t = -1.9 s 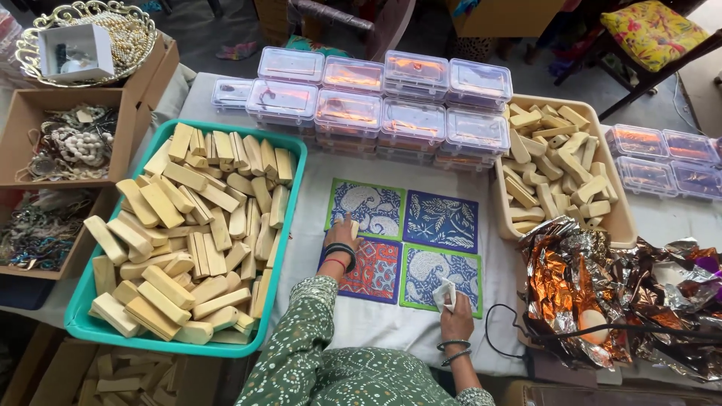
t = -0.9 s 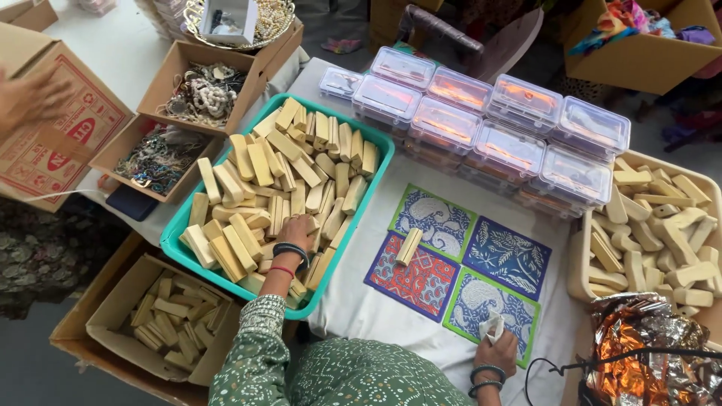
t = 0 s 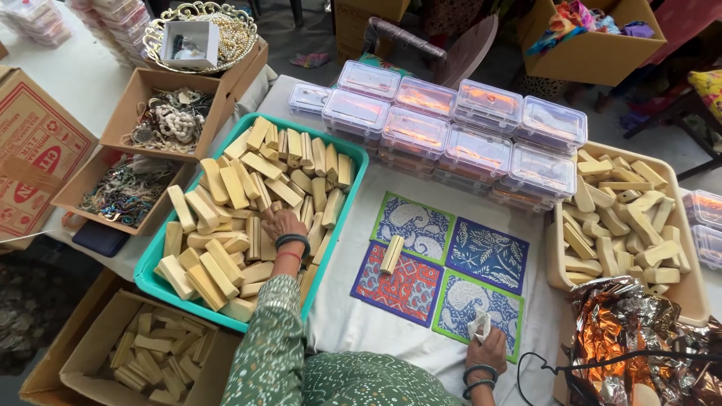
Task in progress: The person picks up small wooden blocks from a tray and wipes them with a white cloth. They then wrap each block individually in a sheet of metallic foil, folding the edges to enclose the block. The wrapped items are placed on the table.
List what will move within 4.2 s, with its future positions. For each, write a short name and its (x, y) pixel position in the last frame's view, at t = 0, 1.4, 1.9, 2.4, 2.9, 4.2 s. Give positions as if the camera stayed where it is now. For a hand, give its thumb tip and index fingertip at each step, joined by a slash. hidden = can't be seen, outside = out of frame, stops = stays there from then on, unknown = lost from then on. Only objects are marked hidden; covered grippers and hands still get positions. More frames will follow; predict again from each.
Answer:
white wiping cloth: (479, 327) (410, 247) (397, 264) (440, 235) (406, 270) (437, 264)
smooth rounded wooden block: hidden (392, 257) (406, 244) (416, 258) (417, 251) (425, 254)
left hand: (295, 221)/(283, 214) (399, 270)/(379, 227) (387, 255)/(393, 244) (391, 250)/(415, 263) (391, 245)/(414, 256) (418, 265)/(419, 240)
right hand: (480, 326)/(489, 329) (411, 256)/(409, 239) (404, 273)/(401, 250) (436, 236)/(433, 230) (407, 271)/(406, 253) (429, 263)/(428, 251)

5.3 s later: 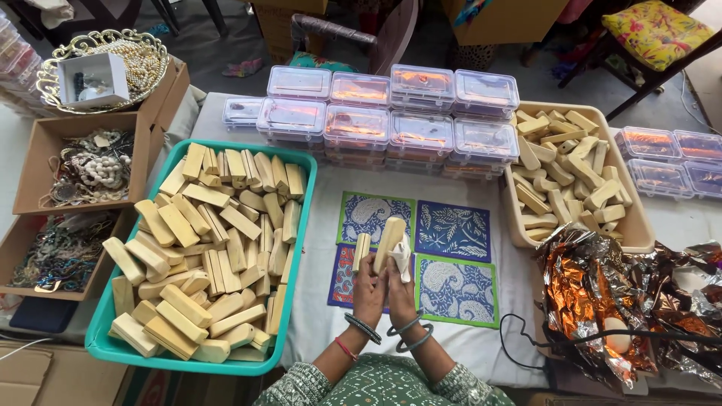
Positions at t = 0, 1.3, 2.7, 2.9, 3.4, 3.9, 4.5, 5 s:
white wiping cloth: (400, 258) (399, 288) (377, 266) (380, 319) (381, 268) (382, 263) (402, 281) (386, 245)
smooth rounded wooden block: (389, 244) (378, 262) (375, 262) (366, 257) (378, 281) (367, 263) (366, 267) (383, 293)
left hand: (386, 267)/(377, 256) (370, 253)/(387, 250) (354, 241)/(383, 247) (356, 239)/(368, 243) (372, 254)/(388, 254) (358, 244)/(370, 240) (353, 240)/(370, 238) (382, 263)/(386, 274)
right hand: (393, 263)/(390, 254) (393, 288)/(394, 277) (382, 281)/(375, 255) (386, 320)/(377, 309) (379, 274)/(373, 253) (375, 270)/(376, 256) (391, 284)/(392, 272) (386, 248)/(383, 244)

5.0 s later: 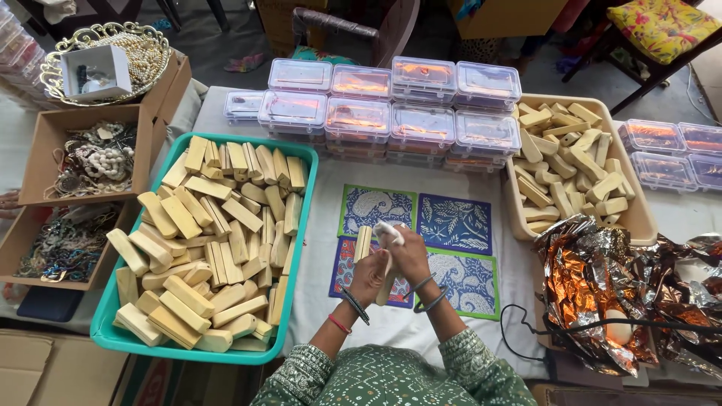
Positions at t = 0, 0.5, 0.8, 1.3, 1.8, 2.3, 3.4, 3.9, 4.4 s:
white wiping cloth: (388, 235) (386, 273) (409, 267) (406, 276) (424, 299) (471, 311) (510, 287) stops
smooth rounded wooden block: (385, 282) (359, 246) (381, 246) (392, 264) (378, 255) stops
left hand: (384, 252)/(388, 264) (352, 230)/(358, 226) (378, 244)/(366, 234) (396, 291)/(381, 272) (389, 269)/(370, 265) (391, 276)/(376, 278) (379, 291)/(378, 301) (380, 294)/(378, 304) (382, 294)/(381, 306)
right hand: (388, 237)/(386, 234) (378, 275)/(373, 269) (402, 259)/(395, 258) (400, 274)/(395, 267) (426, 295)/(417, 296) (471, 315)/(468, 315) (577, 404)/(575, 398) (619, 306)/(632, 298) (673, 317)/(665, 318)

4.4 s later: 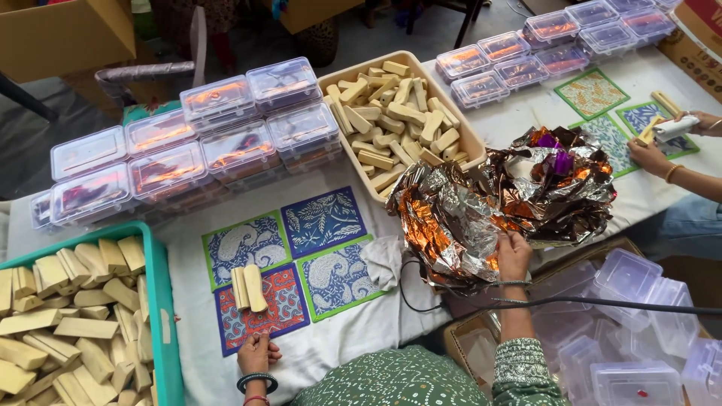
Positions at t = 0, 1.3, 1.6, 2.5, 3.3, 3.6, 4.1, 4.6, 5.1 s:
orange and silver foil sheet: (483, 242) (464, 350) (362, 336) (308, 287) (299, 288) (302, 288) (302, 292) stops
left hand: (266, 329)/(270, 340) (265, 327)/(268, 335) (268, 325)/(281, 326) (301, 315)/(286, 312) (319, 294)/(301, 266) (327, 296)/(302, 271) (323, 298)/(300, 274) (322, 300)/(302, 277) (332, 304)/(301, 276)
right hand: (501, 231)/(497, 234) (466, 323)/(468, 318) (362, 301)/(362, 298) (329, 283)/(336, 255) (327, 278)/(323, 258) (328, 281)/(327, 260) (326, 305)/(333, 274) (304, 293)/(296, 282) (312, 277)/(306, 257)

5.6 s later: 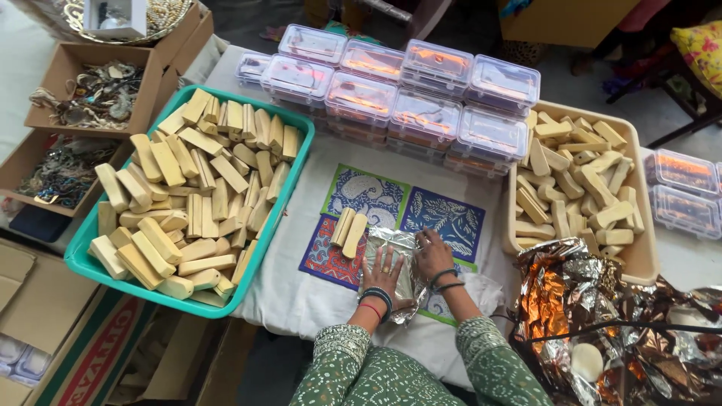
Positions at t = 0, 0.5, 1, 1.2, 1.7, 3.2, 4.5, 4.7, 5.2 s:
smooth rounded wooden block: (354, 235) (356, 238) (389, 243) (394, 250) (393, 249) (394, 258) hidden hidden hidden
left hand: (415, 302)/(401, 254) (406, 294)/(398, 257) (415, 307)/(396, 260) (418, 309)/(397, 262) (410, 314)/(403, 280) (406, 317)/(401, 285) (394, 278)/(395, 258) (389, 283)/(394, 263) (390, 287)/(394, 263)
right hand: (412, 251)/(413, 233) (362, 250)/(347, 234) (390, 253)/(388, 237) (397, 259)/(395, 242) (396, 260)/(394, 243) (412, 265)/(409, 256) (408, 279)/(404, 265) (410, 283)/(406, 267) (438, 269)/(440, 261)

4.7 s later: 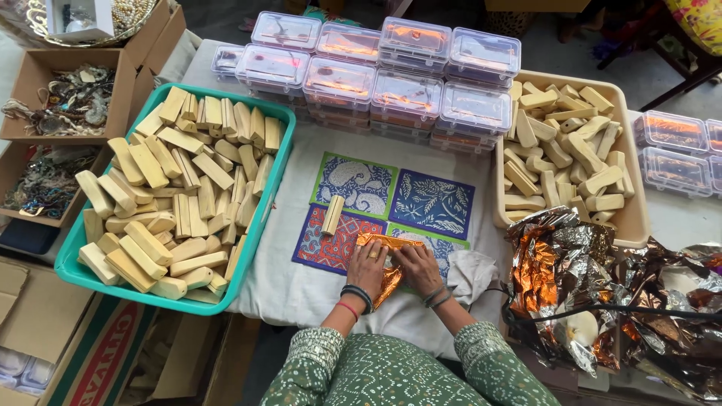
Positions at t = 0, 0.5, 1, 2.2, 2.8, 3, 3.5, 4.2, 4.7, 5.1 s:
orange and silver foil sheet: (386, 262) (390, 262) (390, 260) (386, 260) (382, 263) (381, 264) (384, 260) (390, 246) (395, 249) (398, 252)
left hand: (381, 267)/(385, 247) (383, 271)/(385, 247) (382, 273)/(384, 251) (382, 275)/(383, 253) (380, 278)/(375, 257) (396, 301)/(395, 277) (409, 295)/(413, 293) (411, 295)/(411, 289) (380, 245)/(383, 234) (384, 235)/(382, 228)
right hand: (402, 265)/(396, 249) (428, 249)/(430, 241) (444, 243)/(443, 237) (397, 251)/(396, 239) (396, 253)/(398, 240) (394, 255)/(397, 239) (397, 250)/(402, 235) (403, 237)/(397, 216) stops

